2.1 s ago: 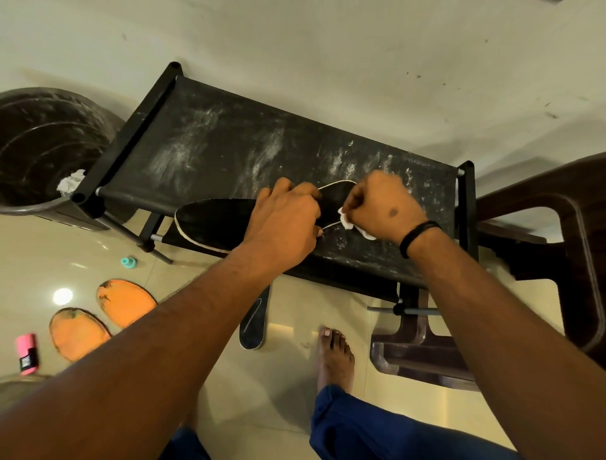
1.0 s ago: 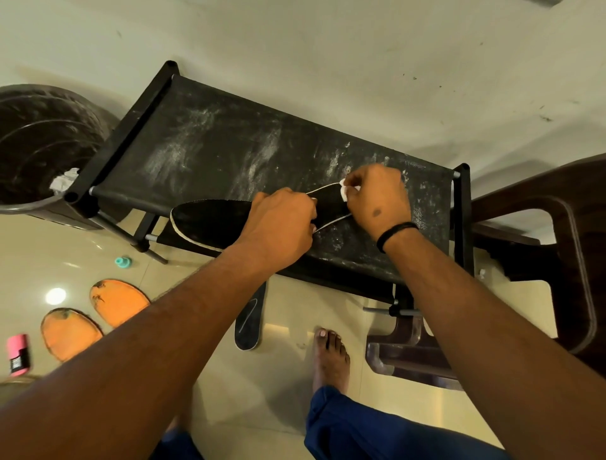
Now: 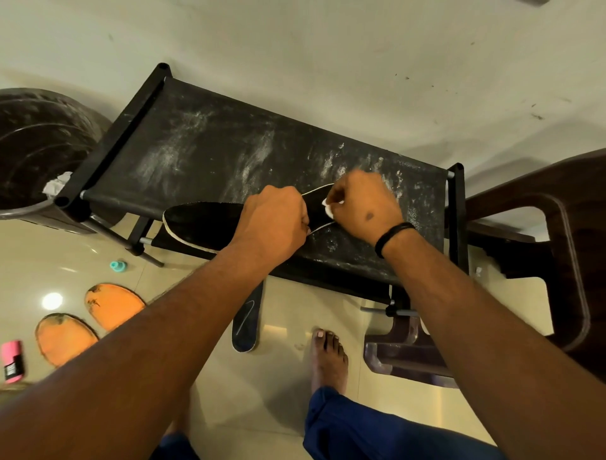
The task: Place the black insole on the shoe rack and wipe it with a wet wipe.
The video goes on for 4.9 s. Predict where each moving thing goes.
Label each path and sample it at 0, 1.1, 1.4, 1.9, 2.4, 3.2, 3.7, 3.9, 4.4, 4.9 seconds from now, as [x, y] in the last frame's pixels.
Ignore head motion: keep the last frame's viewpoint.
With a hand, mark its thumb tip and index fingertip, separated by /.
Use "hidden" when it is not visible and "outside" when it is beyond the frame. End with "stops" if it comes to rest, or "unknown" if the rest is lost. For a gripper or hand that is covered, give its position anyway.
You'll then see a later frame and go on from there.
white wet wipe: [329, 208] [382, 170] [355, 188] [343, 202] [344, 202] [322, 234] [329, 204] [331, 194] [331, 193] [338, 200]
right hand: [332, 204]/[324, 202] [387, 160]/[383, 158] [358, 188]/[351, 180] [343, 202]/[337, 199] [344, 202]/[340, 198] [318, 215]/[309, 217] [316, 208]/[308, 208] [337, 194]/[329, 189] [340, 192]/[331, 186] [345, 197]/[336, 194]

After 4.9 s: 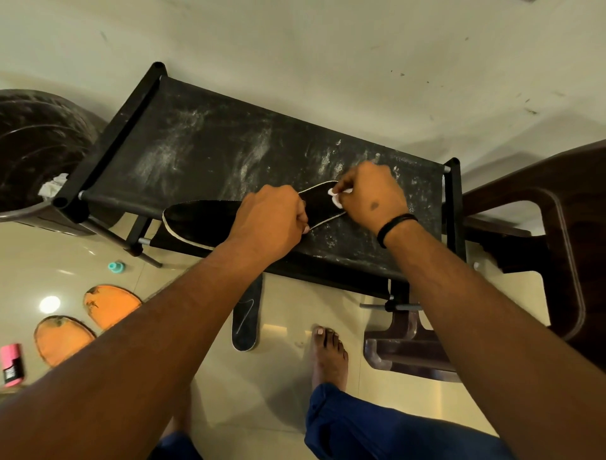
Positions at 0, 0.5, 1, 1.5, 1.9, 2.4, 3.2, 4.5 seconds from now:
plain black insole: [229, 221] [229, 221] [230, 221] [229, 221] [229, 220] [229, 221] [230, 217] [296, 151]
white wet wipe: [336, 197] [337, 191] [335, 189] [338, 193] [335, 194] [341, 202] [365, 186] [326, 208]
left hand: [307, 222]/[308, 221] [306, 223]/[307, 222] [307, 223]/[307, 223] [307, 223]/[307, 222] [307, 224]/[307, 222] [306, 224]/[307, 221] [314, 238]/[313, 202] [269, 154]/[267, 148]
right hand: [342, 194]/[333, 191] [346, 189]/[339, 185] [344, 188]/[337, 184] [343, 197]/[338, 193] [342, 197]/[337, 193] [349, 198]/[341, 197] [357, 162]/[360, 152] [318, 187]/[317, 185]

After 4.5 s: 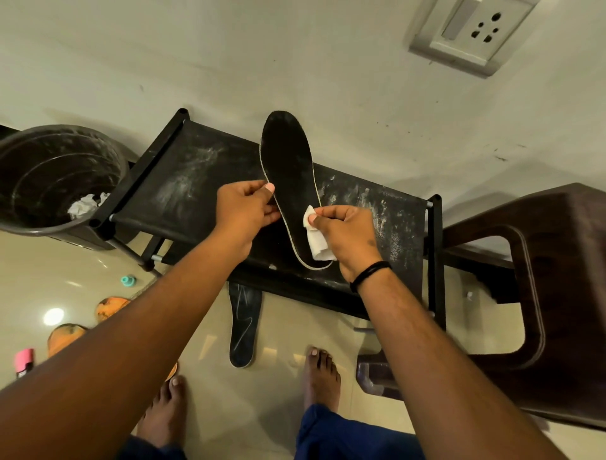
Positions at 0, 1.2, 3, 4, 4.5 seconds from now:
plain black insole: [294, 187] [250, 208] [179, 324] [192, 337] [192, 337]
black insole with white chalk marks: [245, 311] [245, 311] [245, 311] [240, 327] outside
white wet wipe: [317, 236] [285, 235] [199, 344] [250, 362] [284, 422]
left hand: [271, 189]/[269, 184] [233, 191]/[237, 186] [179, 325]/[180, 326] [236, 336]/[230, 346] [229, 369]/[221, 375]
right hand: [311, 218]/[310, 216] [280, 223]/[278, 222] [200, 343]/[195, 341] [244, 353]/[248, 348] [268, 423]/[269, 418]

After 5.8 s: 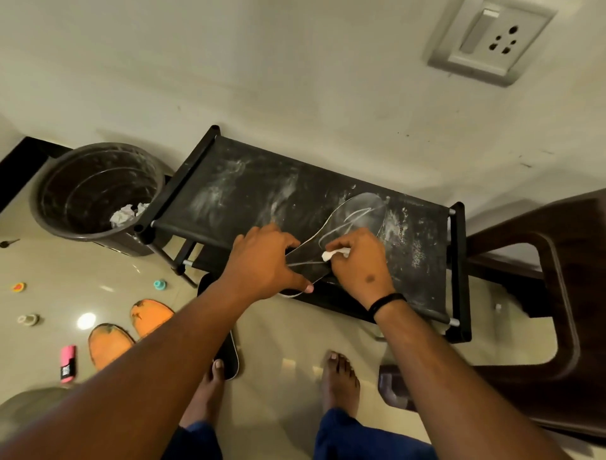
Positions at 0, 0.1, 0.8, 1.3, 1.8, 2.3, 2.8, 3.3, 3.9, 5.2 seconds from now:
white wet wipe: [333, 253] [325, 257] [332, 258] [339, 256] [341, 245] [326, 252] [313, 254] [319, 258] [335, 255] [319, 258]
left hand: [314, 287]/[301, 251] [313, 285]/[297, 261] [312, 292]/[297, 252] [310, 292]/[300, 249] [311, 275]/[296, 232] [308, 276]/[293, 243] [304, 281]/[293, 248] [303, 282]/[292, 247] [306, 279]/[292, 238] [302, 279]/[292, 235]
right hand: [333, 253]/[323, 249] [318, 260]/[313, 262] [328, 261]/[328, 253] [337, 255]/[332, 248] [348, 247]/[337, 243] [345, 253]/[327, 248] [323, 255]/[317, 259] [328, 256]/[316, 255] [338, 257]/[330, 254] [321, 253]/[317, 255]

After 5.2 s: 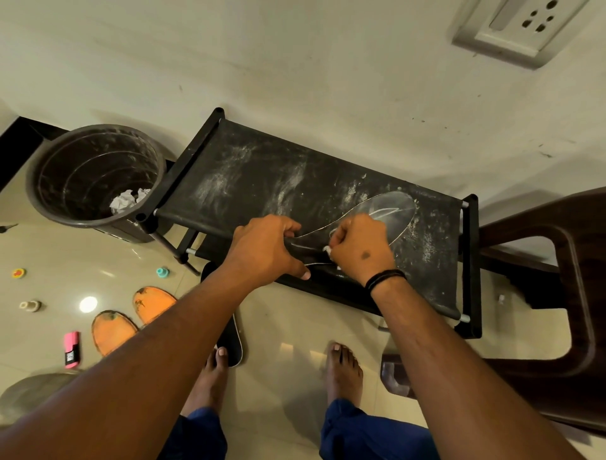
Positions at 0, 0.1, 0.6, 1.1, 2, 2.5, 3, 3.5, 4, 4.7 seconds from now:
black insole with white chalk marks: [344, 231] [346, 232] [346, 232] [349, 230] [354, 243] [353, 242] [354, 241] stops
white wet wipe: [329, 250] [315, 249] [315, 244] [327, 237] [302, 235] [289, 234] [287, 235] [294, 234] [302, 233] [324, 227]
left hand: [311, 272]/[300, 226] [311, 272]/[300, 227] [311, 273]/[298, 223] [304, 272]/[298, 220] [273, 233]/[280, 224] stops
right hand: [331, 246]/[327, 247] [318, 249]/[315, 248] [317, 243]/[316, 243] [327, 238]/[323, 236] [304, 240]/[295, 237] [305, 239]/[295, 236] [306, 239]/[296, 235] [307, 239]/[300, 237] [316, 237]/[307, 230] [329, 230]/[328, 225]

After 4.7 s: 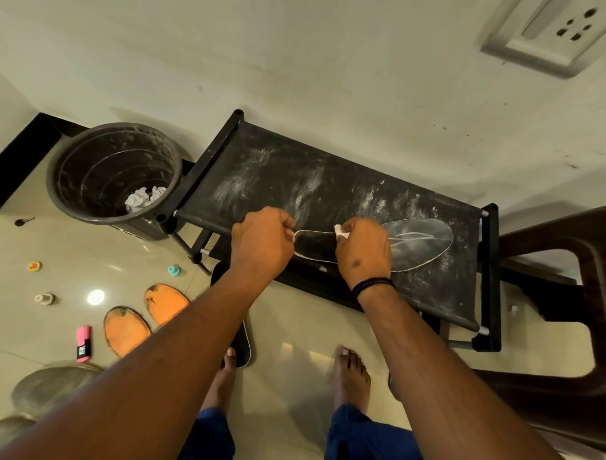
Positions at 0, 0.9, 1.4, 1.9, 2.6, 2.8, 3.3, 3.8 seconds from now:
black insole with white chalk marks: [375, 245] [376, 245] [376, 246] [382, 247] [360, 222] [308, 183] [299, 211] [283, 209]
white wet wipe: [340, 231] [306, 239] [307, 242] [325, 247] [332, 217] [330, 195] [369, 227] [339, 237]
left hand: [291, 233]/[296, 228] [289, 233]/[293, 218] [289, 233]/[293, 218] [300, 235]/[304, 223] [290, 213]/[291, 220] [271, 229]/[270, 227] [368, 244]/[362, 256] [342, 287]/[341, 236]
right hand: [346, 235]/[344, 230] [301, 241]/[301, 250] [302, 245]/[298, 250] [322, 248]/[317, 247] [337, 217]/[328, 210] [334, 194]/[326, 185] [376, 231]/[368, 227] [349, 242]/[341, 241]

